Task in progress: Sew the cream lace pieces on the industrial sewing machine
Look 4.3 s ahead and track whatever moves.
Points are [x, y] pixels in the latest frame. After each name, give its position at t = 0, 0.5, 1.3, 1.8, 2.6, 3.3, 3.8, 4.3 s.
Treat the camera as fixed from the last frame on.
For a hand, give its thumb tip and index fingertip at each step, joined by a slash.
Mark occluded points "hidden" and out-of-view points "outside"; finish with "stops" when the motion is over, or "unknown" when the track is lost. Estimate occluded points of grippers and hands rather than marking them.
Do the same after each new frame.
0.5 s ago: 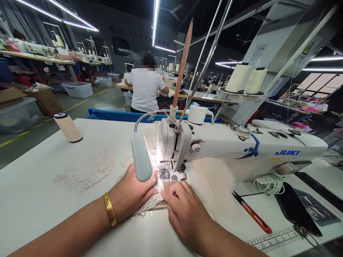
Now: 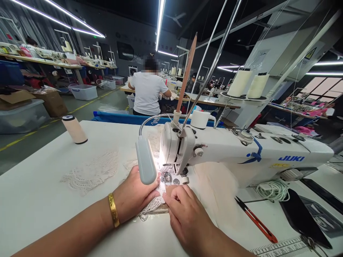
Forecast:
cream lace piece: [156, 201] [160, 196] [160, 193] [161, 189] [162, 185] [162, 181] [148, 182] [148, 182]
cream lace piece: hidden hidden hidden hidden hidden hidden [71, 182] [86, 182]
right hand: [185, 209]/[170, 199] [183, 207]/[170, 201] [180, 207]/[170, 210] [180, 203]/[169, 199] [184, 203]/[175, 205] [185, 191]/[178, 178] [183, 201]/[175, 192] [181, 202]/[173, 200]

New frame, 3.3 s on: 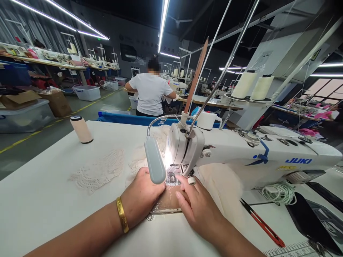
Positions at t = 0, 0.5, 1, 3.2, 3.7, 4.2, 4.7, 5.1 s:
cream lace piece: [167, 181] [153, 182] [153, 182] hidden hidden hidden hidden hidden
cream lace piece: hidden [78, 180] [93, 180] [142, 220] [145, 209] [150, 211] [158, 212] [158, 205]
left hand: [169, 186]/[170, 195] [152, 173]/[154, 169] [100, 182]/[100, 183] [170, 193]/[161, 195] [170, 173]/[164, 175] [167, 181]/[164, 184] [168, 191]/[166, 199] [170, 189]/[172, 183]
right hand: [190, 192]/[183, 178] [188, 202]/[179, 192] [186, 202]/[178, 201] [176, 217]/[176, 229] [189, 212]/[173, 213] [188, 212]/[171, 211] [188, 211]/[172, 212] [188, 208]/[173, 206]

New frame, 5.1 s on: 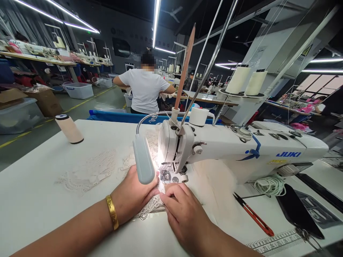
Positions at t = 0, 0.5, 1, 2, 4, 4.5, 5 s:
cream lace piece: [152, 204] [154, 200] [158, 197] [161, 188] [148, 177] stops
cream lace piece: hidden hidden hidden [86, 176] [74, 184] [72, 186] [142, 222]
left hand: [165, 187]/[167, 182] [164, 185]/[169, 180] [161, 185]/[162, 196] [161, 190]/[165, 202] [89, 166]/[86, 163] [93, 165]/[91, 160] [141, 241]/[133, 243]
right hand: [182, 205]/[167, 205] [180, 205]/[170, 207] [178, 204]/[166, 202] [178, 201]/[168, 197] unknown

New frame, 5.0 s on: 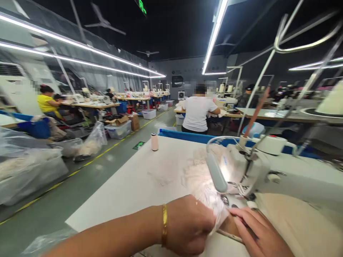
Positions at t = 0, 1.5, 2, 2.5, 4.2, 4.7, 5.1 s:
cream lace piece: [215, 214] [239, 238] [234, 233] [235, 229] [218, 213] [210, 206] [207, 205]
left hand: [208, 234]/[204, 230] [241, 227]/[232, 240] [240, 219]/[228, 225] [234, 213]/[224, 226] [222, 188]/[217, 194] [220, 185]/[214, 189] unknown
right hand: [245, 219]/[237, 214] outside/[231, 216] [235, 225]/[242, 228] [238, 218]/[244, 223] [249, 233]/[233, 226] stops

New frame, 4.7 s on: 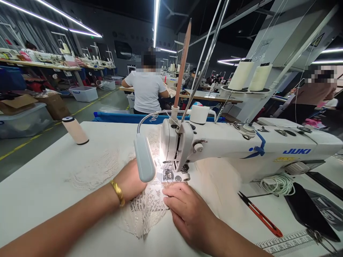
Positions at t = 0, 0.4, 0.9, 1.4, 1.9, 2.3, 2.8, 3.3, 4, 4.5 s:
cream lace piece: [144, 208] [141, 208] [145, 210] [151, 211] [156, 210] [157, 201] [159, 199] [163, 194] [163, 190] [163, 186]
right hand: [186, 207]/[171, 209] [185, 207]/[172, 211] [186, 208]/[172, 211] [186, 207]/[171, 209] [185, 207]/[171, 207] [184, 202]/[175, 206] [182, 203]/[171, 202] [182, 203]/[170, 197] [183, 203]/[172, 207] [183, 200]/[171, 198]

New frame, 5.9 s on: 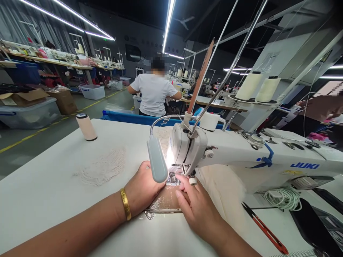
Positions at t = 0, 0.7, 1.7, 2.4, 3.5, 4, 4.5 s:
cream lace piece: [169, 182] [156, 180] hidden hidden hidden hidden hidden
cream lace piece: [102, 167] [102, 167] [150, 248] [165, 223] [161, 229] [146, 208] [150, 208]
right hand: [191, 190]/[183, 180] [187, 200]/[181, 193] [189, 222]/[166, 216] [178, 206]/[183, 202] [179, 217]/[184, 223] [183, 207]/[184, 212] [191, 209]/[183, 218]

